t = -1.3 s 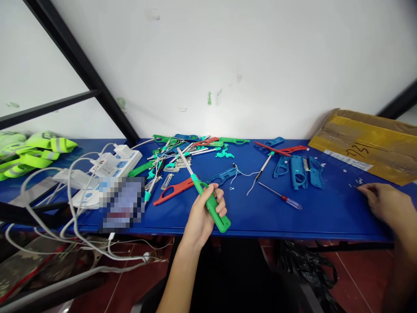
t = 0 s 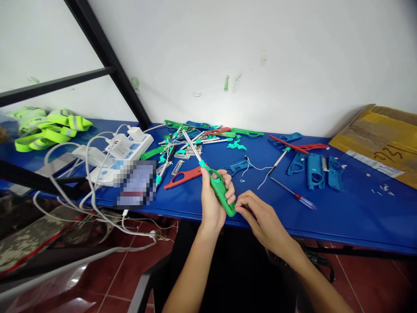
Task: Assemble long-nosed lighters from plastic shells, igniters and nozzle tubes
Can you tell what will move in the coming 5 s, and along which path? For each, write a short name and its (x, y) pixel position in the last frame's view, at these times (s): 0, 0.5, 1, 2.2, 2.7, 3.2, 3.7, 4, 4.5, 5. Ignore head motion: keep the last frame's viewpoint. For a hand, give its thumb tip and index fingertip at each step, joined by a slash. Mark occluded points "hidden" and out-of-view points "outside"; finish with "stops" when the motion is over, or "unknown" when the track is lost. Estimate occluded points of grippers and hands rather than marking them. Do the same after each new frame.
green long-nosed lighter: (214, 180) (213, 180) (214, 178) (220, 174) (220, 172) (223, 170) (224, 168) stops
small screwdriver with red and clear handle: (296, 196) (296, 196) (314, 193) (270, 214) (267, 216) (266, 214) (263, 212) (264, 213) (263, 215) (262, 216)
left hand: (205, 163)/(225, 174) (204, 164)/(225, 174) (210, 165)/(220, 167) (217, 164)/(226, 162) (218, 165)/(226, 161) (224, 165)/(230, 163) (225, 167)/(232, 168) stops
right hand: (237, 207)/(236, 212) (236, 210)/(235, 203) (312, 199)/(313, 197) (267, 212)/(268, 213) (266, 216)/(267, 216) (264, 214)/(265, 217) (269, 211)/(271, 217) (271, 214)/(269, 214) (269, 220)/(266, 218) (267, 219)/(267, 217)

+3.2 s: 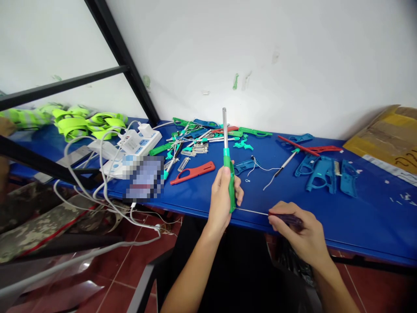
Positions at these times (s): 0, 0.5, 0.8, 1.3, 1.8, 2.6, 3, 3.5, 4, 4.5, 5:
green long-nosed lighter: (228, 169) (229, 167) (231, 166) (232, 166) (231, 166) (232, 165) (236, 166) (235, 165) (237, 166) (235, 166) (245, 167)
small screwdriver with red and clear handle: (271, 215) (268, 213) (270, 214) (268, 216) (267, 217) (267, 221) (267, 219) (266, 220) (265, 224) stops
left hand: (229, 164)/(236, 162) (230, 165)/(238, 167) (231, 165)/(239, 166) (232, 165)/(241, 166) (232, 165)/(240, 165) (233, 165)/(242, 166) (235, 165)/(244, 167) (236, 166)/(244, 166) (237, 165)/(246, 167) (235, 166)/(244, 168) (242, 170)/(251, 173)
right hand: (269, 215)/(270, 218) (275, 213)/(276, 219) (276, 216)/(274, 216) (274, 221)/(271, 219) (272, 221)/(272, 219) (271, 227)/(269, 222) (269, 224)/(265, 217) (266, 224)/(263, 218) (265, 226)/(264, 224) (266, 228)/(263, 223) (261, 221)/(264, 236)

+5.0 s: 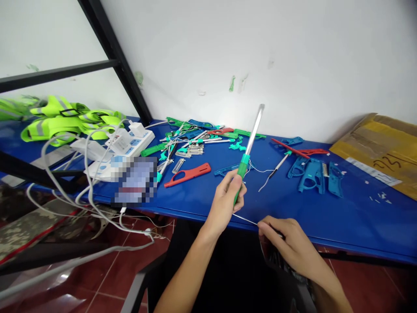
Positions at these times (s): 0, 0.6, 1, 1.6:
green long-nosed lighter: (242, 169) (225, 177) (242, 175) (241, 187)
small screwdriver with red and clear handle: (261, 226) (296, 198) (307, 201) (307, 201)
left hand: (240, 172)/(247, 174) (223, 171)/(234, 166) (246, 184)/(249, 171) (219, 172)/(234, 168)
right hand: (258, 223)/(260, 237) (296, 199)/(296, 196) (244, 202)/(243, 179) (244, 199)/(241, 191)

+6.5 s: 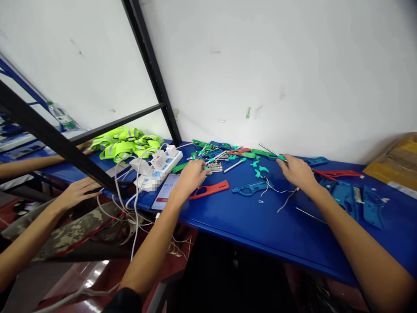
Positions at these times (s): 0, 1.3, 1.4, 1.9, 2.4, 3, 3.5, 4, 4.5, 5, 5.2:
metal nozzle tube with teal collar and white wires: (272, 152) (269, 161) (269, 161) (273, 164) stops
metal nozzle tube with teal collar and black wired insert: hidden (194, 171) (203, 173) (221, 181) (223, 184) (246, 194) (255, 212) (259, 214) (256, 209) stops
left hand: (211, 170)/(209, 169) (208, 151)/(203, 146) (213, 146)/(210, 141) (252, 162)/(254, 159) (230, 184)/(228, 176) (244, 196)/(244, 194) (252, 216)/(255, 212) (255, 218)/(258, 213) (254, 212)/(257, 208) stops
right hand: (278, 161)/(280, 162) (271, 163)/(270, 162) (268, 163)/(267, 160) (265, 160)/(248, 165) (253, 168)/(252, 173) (278, 188)/(270, 181) (279, 219)/(270, 208) (282, 224)/(275, 215) (286, 217)/(287, 219) (286, 214)/(279, 222) (286, 213)/(279, 224)

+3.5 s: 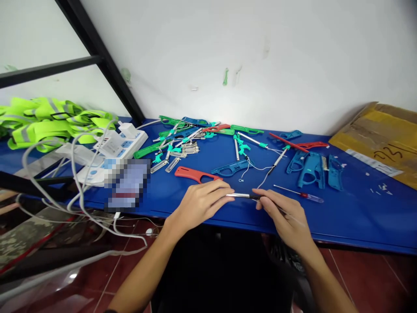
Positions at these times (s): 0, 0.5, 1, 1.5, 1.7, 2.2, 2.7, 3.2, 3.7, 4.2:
right hand: (259, 198)/(250, 188) (261, 203)/(255, 195) (266, 195)/(266, 196) (267, 193)/(259, 201) (267, 192)/(259, 203) (269, 193)/(264, 194) (264, 196)/(266, 205) (272, 201)/(262, 193) (259, 196)/(249, 194) (254, 191)/(254, 187)

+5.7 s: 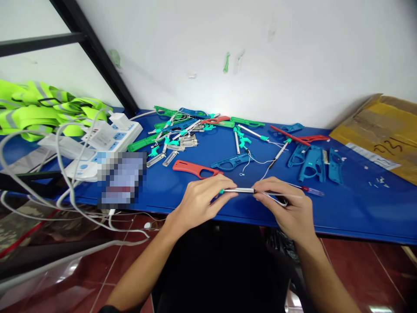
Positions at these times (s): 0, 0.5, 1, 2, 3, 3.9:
metal nozzle tube with teal collar and black wired insert: (237, 190) (236, 190) (232, 183) (235, 186) (223, 190) (222, 193)
left hand: (235, 194)/(237, 189) (231, 191)/(235, 189) (225, 185)/(229, 185) (225, 187)/(236, 185) (238, 194)/(242, 191) (232, 197)/(237, 193)
right hand: (255, 193)/(253, 193) (254, 194)/(253, 193) (249, 198)/(243, 185) (250, 192)/(247, 189) (244, 195)/(240, 189) (241, 200)/(235, 198)

